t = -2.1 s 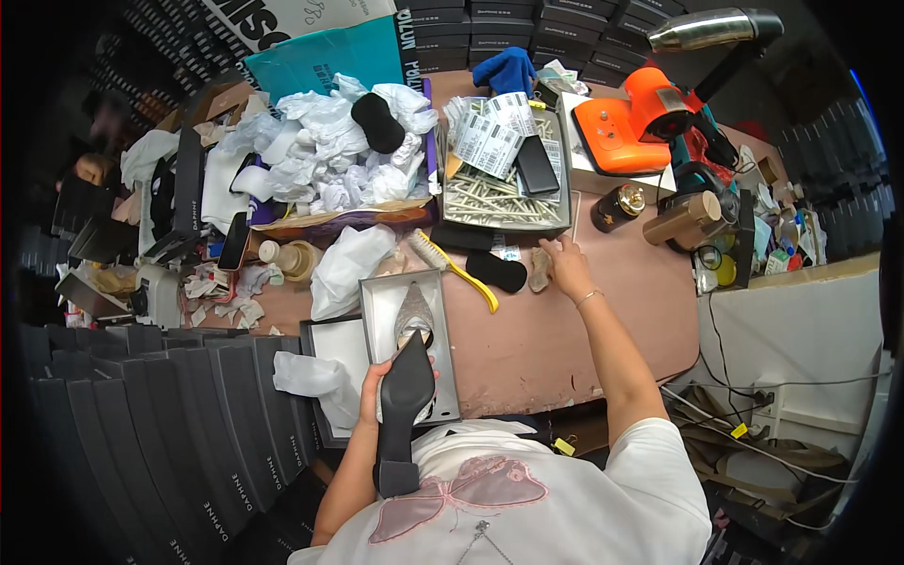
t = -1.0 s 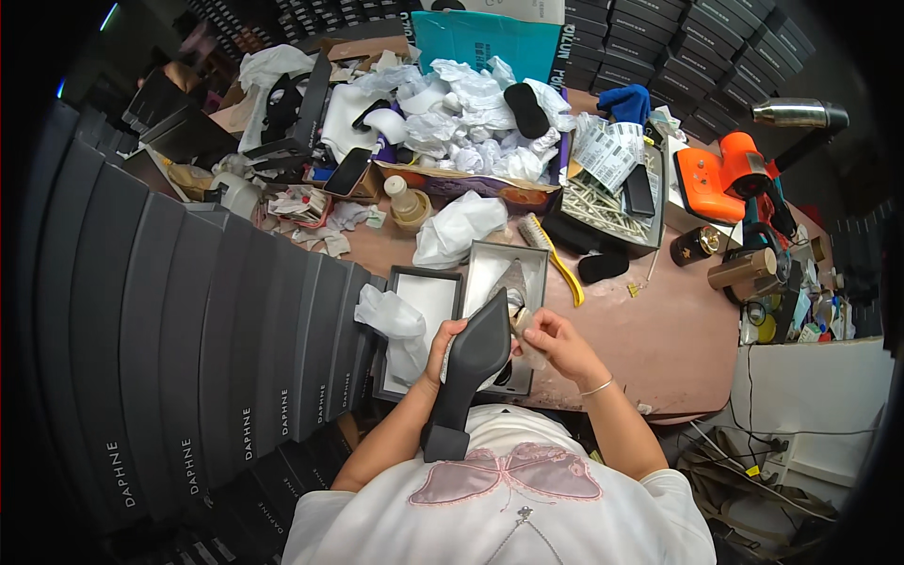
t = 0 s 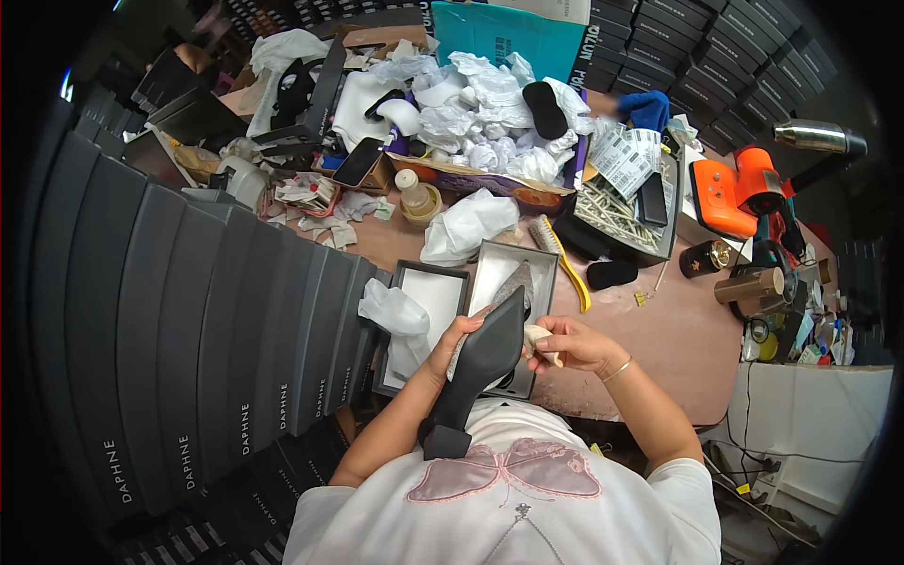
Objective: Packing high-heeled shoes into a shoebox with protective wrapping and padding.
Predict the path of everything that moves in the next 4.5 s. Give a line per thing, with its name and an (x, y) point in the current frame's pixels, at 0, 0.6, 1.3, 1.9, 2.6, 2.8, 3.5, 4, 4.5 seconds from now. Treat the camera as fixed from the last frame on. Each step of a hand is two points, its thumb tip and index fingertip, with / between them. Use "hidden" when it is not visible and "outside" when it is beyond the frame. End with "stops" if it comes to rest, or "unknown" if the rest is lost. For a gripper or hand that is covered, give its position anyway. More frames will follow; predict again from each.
black high-heeled shoe with glitter toe: (477, 367) (452, 358) (445, 364) (437, 363) (470, 367) (479, 378) (476, 381) (471, 377) (469, 380)
small yellow sponge: (540, 342) (451, 223) (416, 178) (457, 162) (480, 349) (504, 326) (496, 295) (511, 319) hidden
left hand: (474, 320)/(510, 311) (433, 309)/(468, 303) (425, 320)/(458, 309) (410, 313)/(445, 304) (464, 309)/(491, 295) (479, 320)/(507, 309) (469, 323)/(501, 322) (460, 321)/(504, 323) (457, 323)/(497, 320)
right hand: (539, 340)/(534, 342) (453, 243)/(446, 225) (427, 198)/(406, 172) (452, 175)/(451, 147) (478, 364)/(487, 357) (498, 342)/(512, 340) (490, 315)/(501, 314) (502, 366)/(509, 364) (479, 358)/(482, 354)

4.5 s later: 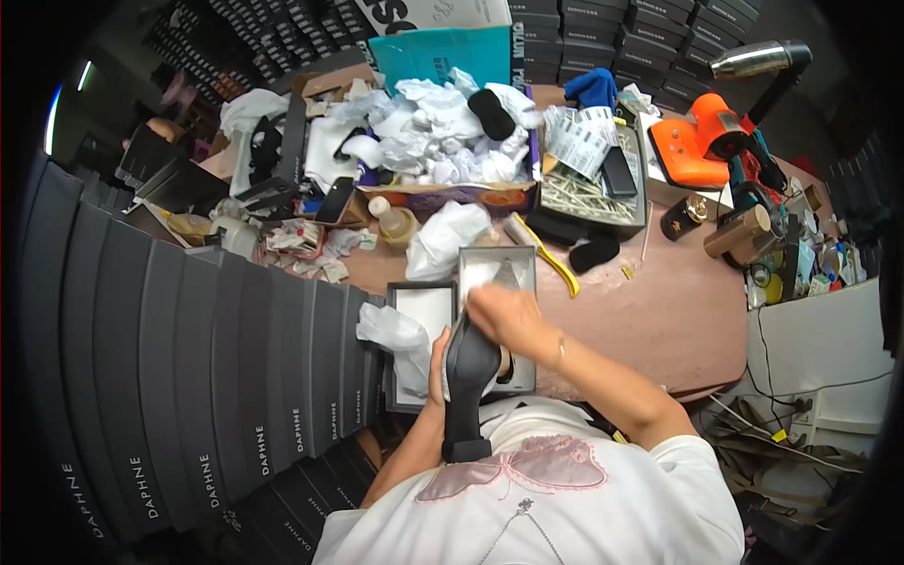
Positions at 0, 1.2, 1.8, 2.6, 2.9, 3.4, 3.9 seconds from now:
black high-heeled shoe with glitter toe: (468, 384) (468, 388) (444, 364) (421, 310) stops
left hand: (443, 331)/(481, 322) (435, 336)/(481, 326) (409, 319)/(429, 299) outside outside outside outside
right hand: (469, 359)/(471, 355) (464, 358)/(477, 356) (492, 307)/(502, 305) (515, 361)/(524, 359) (517, 360)/(525, 358) (527, 347)/(536, 344) (532, 359)/(539, 356)

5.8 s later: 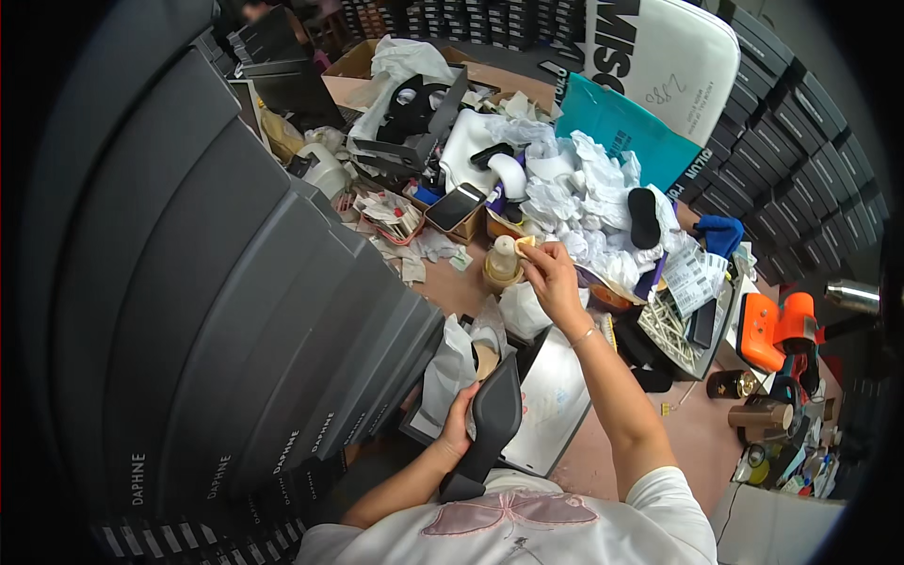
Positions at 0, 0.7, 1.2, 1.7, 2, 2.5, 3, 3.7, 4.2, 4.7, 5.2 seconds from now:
black high-heeled shoe with glitter toe: (489, 421) (484, 417) (480, 420) (494, 424) (528, 438) (541, 462) (530, 451) (522, 452) (512, 444) (534, 441) (514, 435)
small yellow sponge: (525, 246) (570, 239) (526, 240) (522, 380) (553, 425) hidden hidden hidden (542, 425) (625, 428) (622, 425)
small plastic bottle: (501, 263) (519, 256) (501, 262) stops
left hand: (473, 383)/(511, 380) (469, 379)/(505, 375) (456, 380)/(498, 376) (476, 378)/(510, 377) (534, 392)/(564, 401) (546, 408)/(569, 412) (535, 397)/(564, 408) (523, 397)/(548, 402) (516, 393)/(544, 404) (542, 391)/(565, 400) (506, 393)/(532, 395)
right hand: (524, 271)/(523, 253) (555, 257)/(567, 233) (520, 263)/(519, 236) (527, 397)/(535, 380) (547, 451)/(560, 446) (562, 423)/(575, 427) (547, 440)/(559, 443) (547, 425)/(556, 427) (531, 452)/(543, 453) (642, 390)/(649, 373) (554, 312)/(546, 294)

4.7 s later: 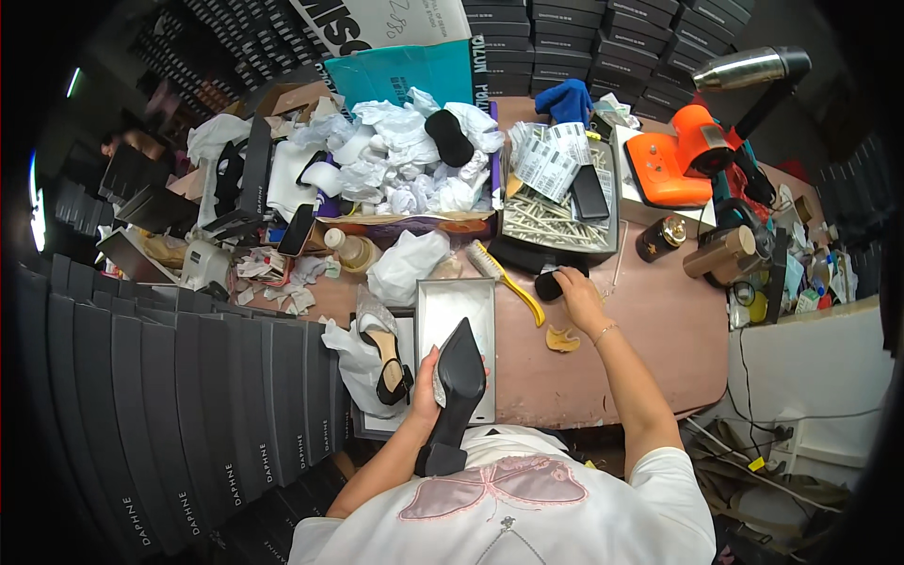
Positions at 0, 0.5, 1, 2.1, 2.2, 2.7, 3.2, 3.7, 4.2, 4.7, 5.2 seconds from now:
black high-heeled shoe with glitter toe: (453, 395) (435, 397) (437, 395) (422, 376) (421, 381) (446, 392) (435, 391) (441, 400) (402, 340) (408, 339) (402, 324)
black oval sponge: (554, 284) (558, 279) (558, 279) (408, 258) (395, 257) (438, 372) (425, 418) (429, 427) (438, 448) (477, 362) (450, 364)
crumpled white wrapping paper: (405, 266) (400, 277) (532, 358) stops
left hand: (430, 347)/(466, 343) (402, 364)/(435, 353) (404, 356)/(443, 347) (384, 343)/(419, 328) (380, 347)/(416, 331) (423, 354)/(454, 349) (399, 358)/(437, 349) (414, 371)/(457, 376) (407, 326)/(431, 339) (418, 314)/(416, 314) (423, 308)/(401, 301)
right hand: (559, 294)/(556, 274) (423, 267)/(407, 256) (553, 319)/(546, 303) (420, 258)/(408, 249) (412, 256)/(403, 245) (442, 352)/(444, 346) (441, 430)/(428, 421) (449, 442)/(434, 435) (471, 445)/(448, 429) (487, 391)/(470, 371) (471, 394)/(454, 371)

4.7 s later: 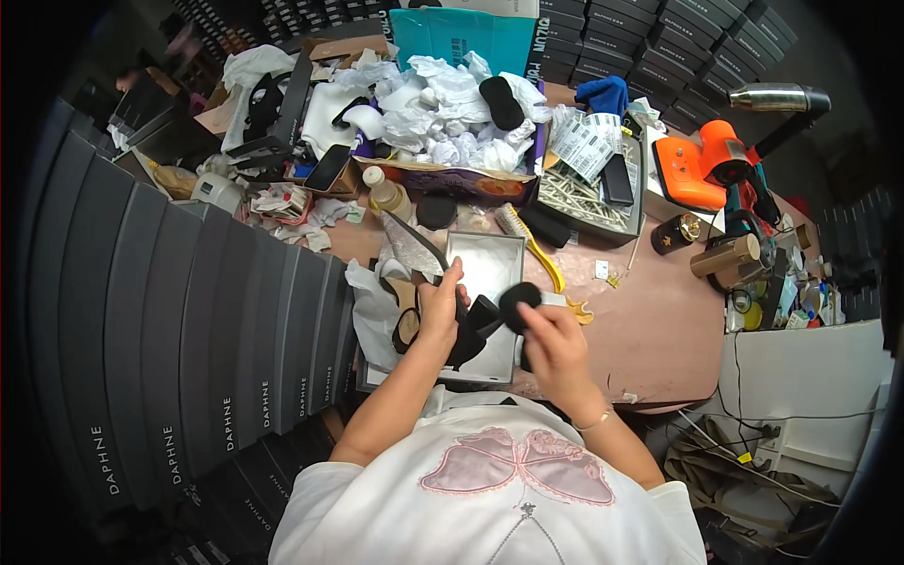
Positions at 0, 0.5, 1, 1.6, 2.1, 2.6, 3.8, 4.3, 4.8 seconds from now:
black high-heeled shoe with glitter toe: (441, 282) (438, 266) (431, 272) (448, 270) (460, 283) (477, 331) stops
small yellow sponge: (579, 312) (579, 312) (579, 312) (579, 312) (579, 312) (581, 309) (566, 358) (508, 390) (510, 371)
black oval sponge: (520, 307) (490, 307) (505, 337) (498, 316) (519, 315) (585, 268) stops
left hand: (456, 258)/(451, 260) (464, 251)/(439, 244) (456, 253)/(422, 241) (482, 276)/(437, 248) (482, 289)/(451, 264) (493, 327)/(491, 331) (490, 345)/(473, 328) (494, 358)/(468, 330) (496, 356)/(468, 330)
right hand: (522, 340)/(512, 315) (504, 343)/(490, 317) (514, 356)/(500, 336) (492, 331)/(504, 309) (520, 318)/(527, 307) (576, 311)/(581, 301) (570, 360)/(570, 347) (520, 398)/(519, 389) (516, 390)/(518, 387)

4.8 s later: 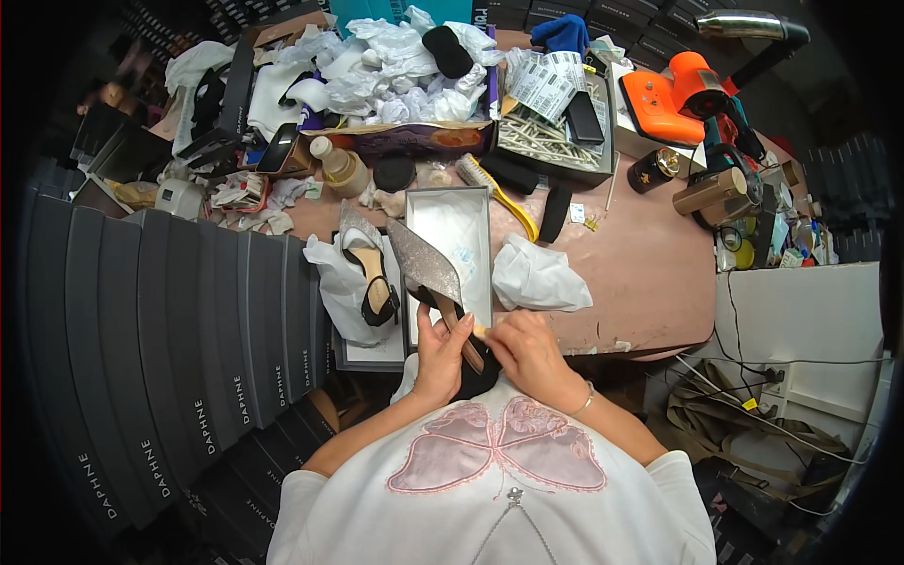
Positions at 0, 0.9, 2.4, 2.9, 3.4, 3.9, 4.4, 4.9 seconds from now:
black high-heeled shoe with glitter toe: (370, 273) (370, 273) (370, 273) (370, 273) (370, 273) (347, 268) (356, 266) (388, 249)
black high-heeled shoe with glitter toe: (439, 292) (442, 285) (418, 259) (409, 226) (452, 250) stops
small yellow sponge: (480, 332) (558, 253) (597, 237) stops
black oval sponge: (554, 215) (554, 215) (443, 310) (511, 275) (530, 268) (516, 286) (453, 311) (441, 313)
left hand: (467, 317)/(436, 292) (463, 302)/(442, 275) (403, 226)/(431, 210) (429, 230)/(439, 214) (420, 277)/(408, 275) (358, 253)/(354, 250) (343, 244)/(360, 246) (392, 253)/(422, 255)
right hand: (493, 352)/(494, 348) (552, 262)/(558, 259) (484, 318)/(464, 298) (513, 312)/(502, 288) (539, 282)/(533, 263) (528, 295)/(522, 277) (469, 327)/(448, 306) (469, 334)/(458, 318)

